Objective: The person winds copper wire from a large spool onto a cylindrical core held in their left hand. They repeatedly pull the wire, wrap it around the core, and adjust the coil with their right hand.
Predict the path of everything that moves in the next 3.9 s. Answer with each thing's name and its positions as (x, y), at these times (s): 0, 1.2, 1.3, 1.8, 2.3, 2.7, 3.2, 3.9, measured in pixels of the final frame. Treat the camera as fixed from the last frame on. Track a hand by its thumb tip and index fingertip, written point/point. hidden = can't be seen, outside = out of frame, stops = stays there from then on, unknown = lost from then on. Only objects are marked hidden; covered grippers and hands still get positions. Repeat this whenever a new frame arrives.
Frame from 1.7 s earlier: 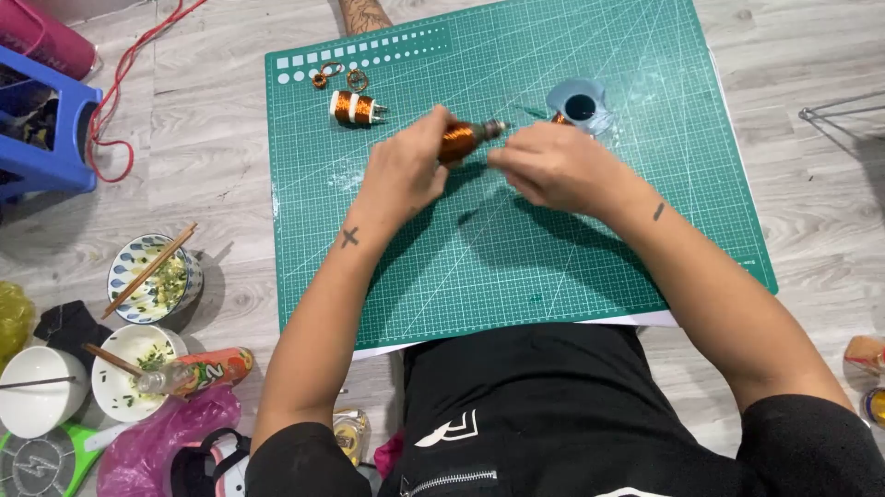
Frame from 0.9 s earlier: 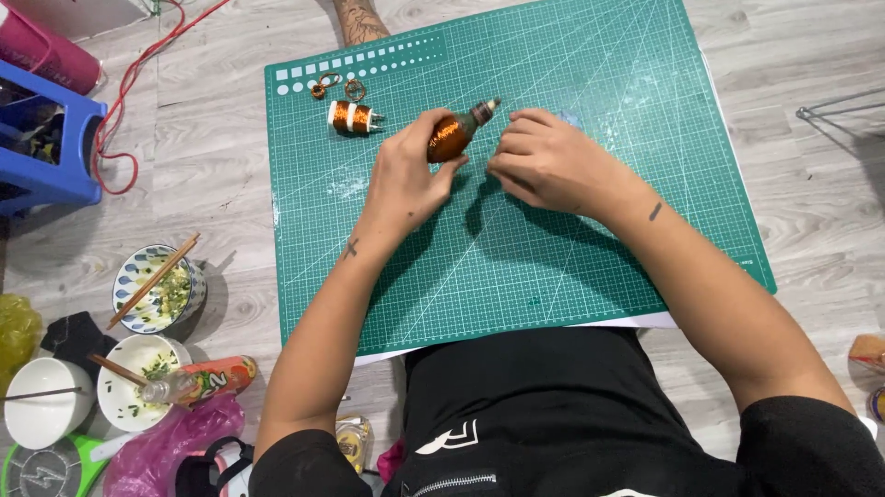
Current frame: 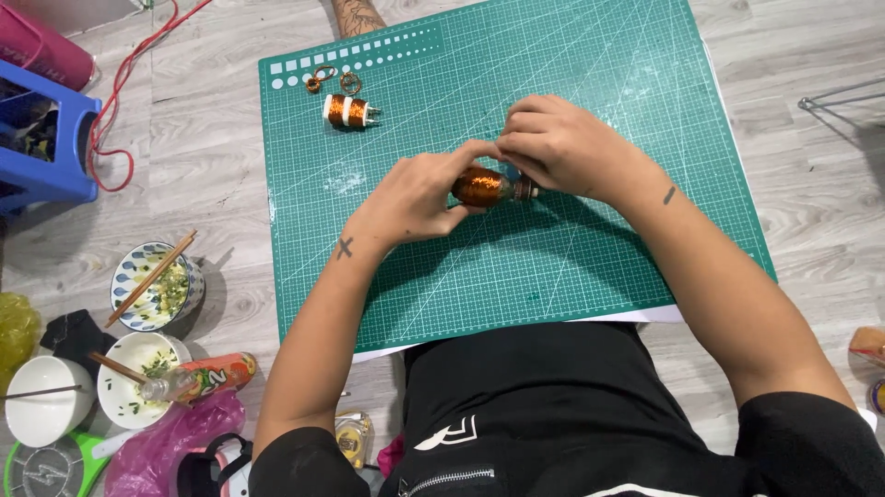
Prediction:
dark cylindrical core wound with copper wire: (477, 186) (426, 142) (408, 130) (334, 92) (350, 109) (328, 93) (301, 84) (435, 146)
large blue spool of copper wire: (520, 166) (532, 156) (533, 156) (542, 149) stops
left hand: (469, 211)/(490, 151) (440, 171)/(451, 121) (431, 155)/(434, 101) (355, 101)/(348, 64) (376, 129)/(363, 83) (353, 111)/(335, 68) (320, 92)/(315, 61) (450, 174)/(458, 121)
right hand: (500, 149)/(510, 150) (538, 134)/(524, 138) (541, 144)/(522, 147) (512, 138)/(513, 149) (586, 53)/(563, 70) (565, 92)/(553, 103) (561, 85)/(504, 83) (480, 163)/(459, 134)

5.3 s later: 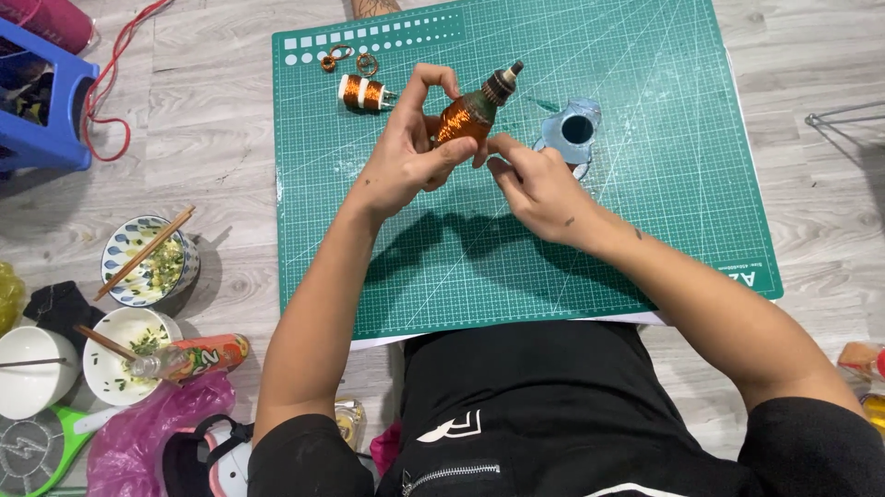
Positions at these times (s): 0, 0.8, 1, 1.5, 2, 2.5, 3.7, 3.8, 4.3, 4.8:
dark cylindrical core wound with copper wire: (460, 124) (448, 137) (449, 144) (509, 202) (421, 167) (454, 166) (473, 203) (469, 191) (414, 124) (372, 100)
large blue spool of copper wire: (566, 145) (566, 145) (566, 145) (566, 145) (566, 145) (566, 145) hidden hidden (581, 123) (569, 119)
left hand: (477, 147)/(453, 91) (458, 166)/(446, 109) (461, 176)/(449, 122) (492, 226)/(506, 175) (416, 183)/(413, 148) (463, 187)/(469, 123) (478, 229)/(497, 178) (483, 216)/(495, 169) (437, 145)/(427, 108) (394, 106)/(385, 85)
right hand: (501, 170)/(481, 163) (509, 172)/(496, 165) (512, 170)/(498, 163) (542, 115)/(524, 118) (481, 221)/(457, 207) (495, 189)/(493, 190) (502, 175)/(501, 173) (509, 184)/(507, 170) (602, 158)/(557, 59) (597, 136)/(605, 97)

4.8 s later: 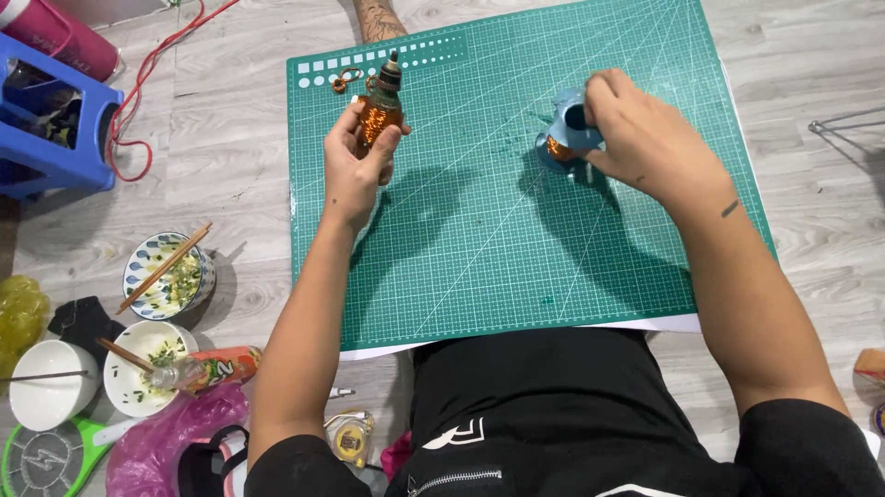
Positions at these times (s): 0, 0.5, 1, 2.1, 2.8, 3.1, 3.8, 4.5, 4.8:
dark cylindrical core wound with copper wire: (379, 121) (372, 126) (365, 119) (111, 79) (138, 87) (146, 81) (122, 103) (477, 131) (483, 143)
large blue spool of copper wire: (568, 135) (564, 133) (578, 134) (648, 121) (620, 149) (617, 150) (681, 112) (700, 101) (700, 101)
left hand: (399, 127)/(392, 108) (392, 128)/(384, 114) (390, 123)/(378, 106) (129, 66)/(100, 67) (160, 73)/(150, 77) (173, 72)/(148, 67) (147, 94)/(138, 84) (497, 153)/(481, 114) (493, 166)/(482, 128)
right hand: (597, 151)/(602, 114) (562, 146)/(580, 133) (607, 144)/(604, 152) (696, 92)/(718, 124) (674, 84)/(689, 111) (590, 151)/(617, 90) (729, 104)/(691, 18) (523, 151)/(505, 140) (535, 151)/(507, 149)

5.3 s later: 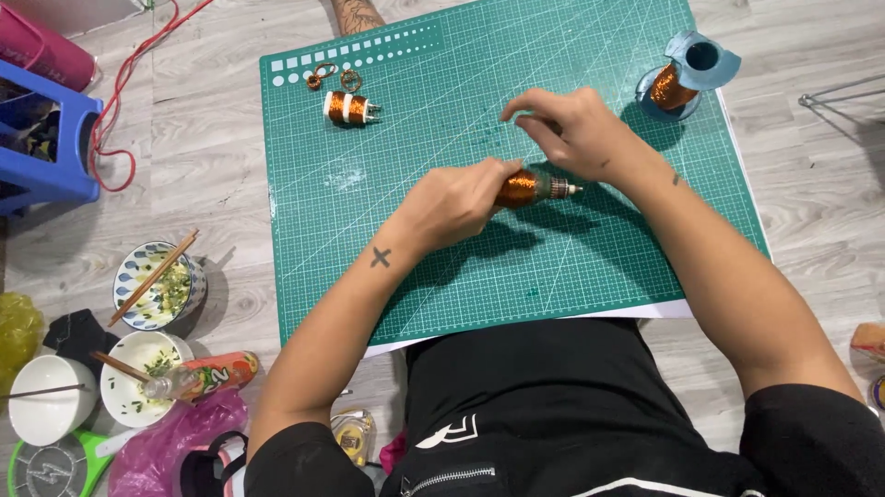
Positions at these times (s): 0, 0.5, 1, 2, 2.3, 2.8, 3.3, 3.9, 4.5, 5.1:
dark cylindrical core wound with copper wire: (516, 188) (460, 136) (480, 153) (458, 134) (489, 162) (469, 146) (478, 159) (504, 182) (455, 133) (472, 167)
left hand: (500, 192)/(507, 165) (452, 145)/(451, 115) (475, 151)/(472, 128) (457, 149)/(447, 109) (473, 173)/(479, 146) (479, 181)/(487, 149) (480, 172)/(489, 150) (492, 173)/(500, 156) (482, 153)/(463, 99) (451, 188)/(463, 146)
right hand: (523, 116)/(504, 114) (497, 169)/(496, 176) (517, 170)/(520, 176) (499, 165)/(496, 170) (515, 138)/(508, 147) (503, 143)/(493, 140) (513, 147)/(503, 143) (535, 137)/(523, 134) (501, 163)/(506, 160) (491, 161)/(503, 162)

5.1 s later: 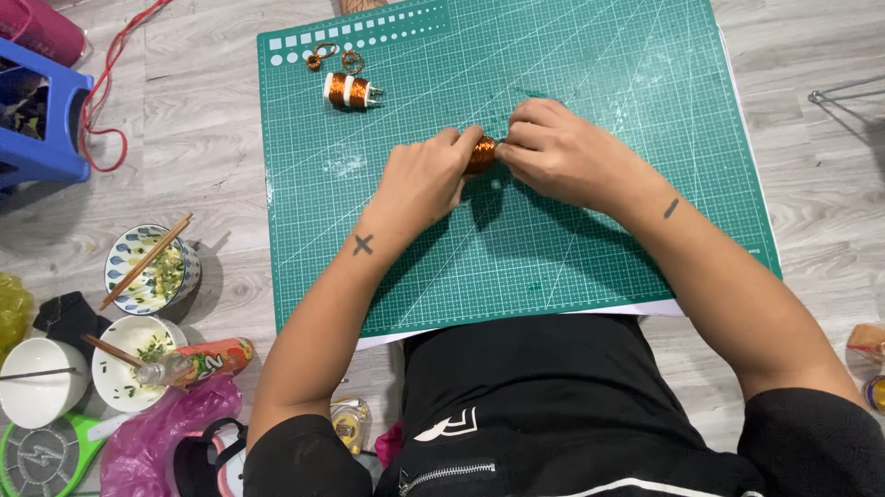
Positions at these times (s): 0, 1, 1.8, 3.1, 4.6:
dark cylindrical core wound with copper wire: (478, 155) (481, 170) (472, 137) (432, 100) (407, 88)
large blue spool of copper wire: (664, 89) (664, 89) (537, 133) (532, 118) (536, 107)
left hand: (456, 176)/(470, 133) (456, 185)/(491, 140) (491, 167)/(498, 113) (445, 105)/(453, 97) (419, 88)/(426, 90)
right hand: (499, 149)/(512, 150) (520, 151)/(513, 144) (519, 152)/(507, 104) (556, 118)/(516, 68) (538, 95)/(572, 78)

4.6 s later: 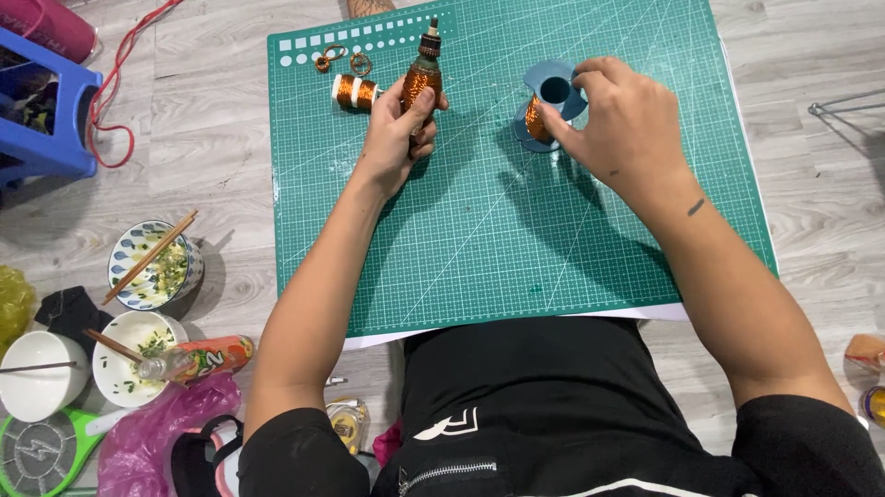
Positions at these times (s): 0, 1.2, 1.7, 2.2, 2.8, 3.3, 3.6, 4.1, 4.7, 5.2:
dark cylindrical core wound with copper wire: (420, 90) (318, 52) (202, 58) (214, 55) (218, 53) (222, 51) (221, 51) (226, 52) stops
large blue spool of copper wire: (546, 112) (573, 117) (556, 97) (531, 119) (522, 131) stops
left hand: (432, 90)/(438, 92) (324, 48)/(336, 51) (196, 50)/(215, 52) (206, 46)/(226, 50) (215, 47)/(233, 49) (221, 46)/(238, 47) (219, 47)/(237, 49) (224, 47)/(242, 49) stops
right hand: (549, 100)/(582, 84) (552, 122)/(591, 95) (562, 98)/(588, 69) (542, 120)/(522, 98) (531, 127)/(528, 117) (537, 132)/(552, 130) (555, 102)/(552, 102) (546, 121)/(550, 121) (540, 134)/(549, 133) (540, 140)/(550, 142)

